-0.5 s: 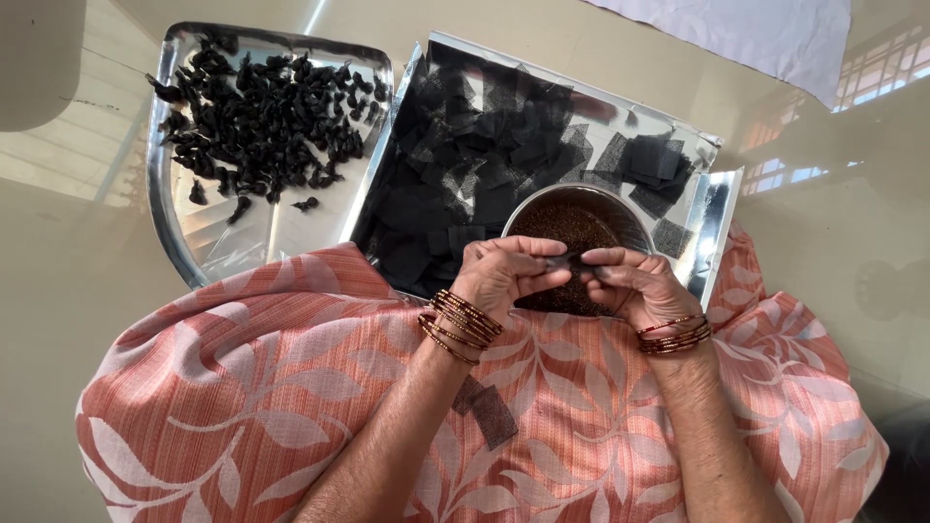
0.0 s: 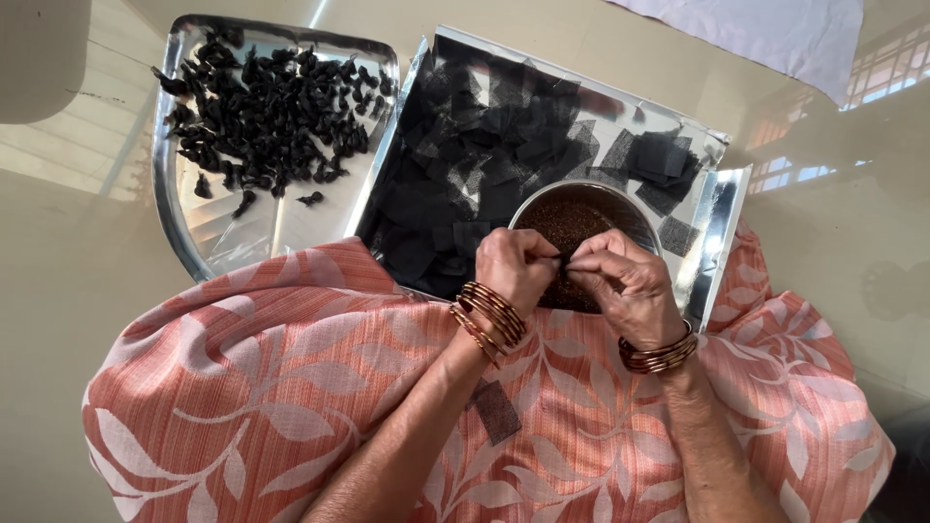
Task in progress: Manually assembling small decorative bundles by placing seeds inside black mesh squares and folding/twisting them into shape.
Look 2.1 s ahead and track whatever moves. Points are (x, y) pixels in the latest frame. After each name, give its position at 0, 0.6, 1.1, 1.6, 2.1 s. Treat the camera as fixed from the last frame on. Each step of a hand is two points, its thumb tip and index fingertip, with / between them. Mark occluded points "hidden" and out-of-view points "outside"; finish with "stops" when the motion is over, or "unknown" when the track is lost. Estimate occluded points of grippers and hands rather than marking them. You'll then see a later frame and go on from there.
small black mesh seed bundle: (562, 263) (574, 260) (578, 251) (581, 257) (583, 261)
left hand: (549, 256)/(554, 251) (549, 247)/(560, 235) (574, 259)/(573, 250) (581, 259)/(576, 257) (586, 269)/(577, 262)
right hand: (569, 278)/(565, 268) (578, 265)/(575, 257) (590, 253)/(586, 248) (584, 252)/(595, 246) (588, 263)/(599, 256)

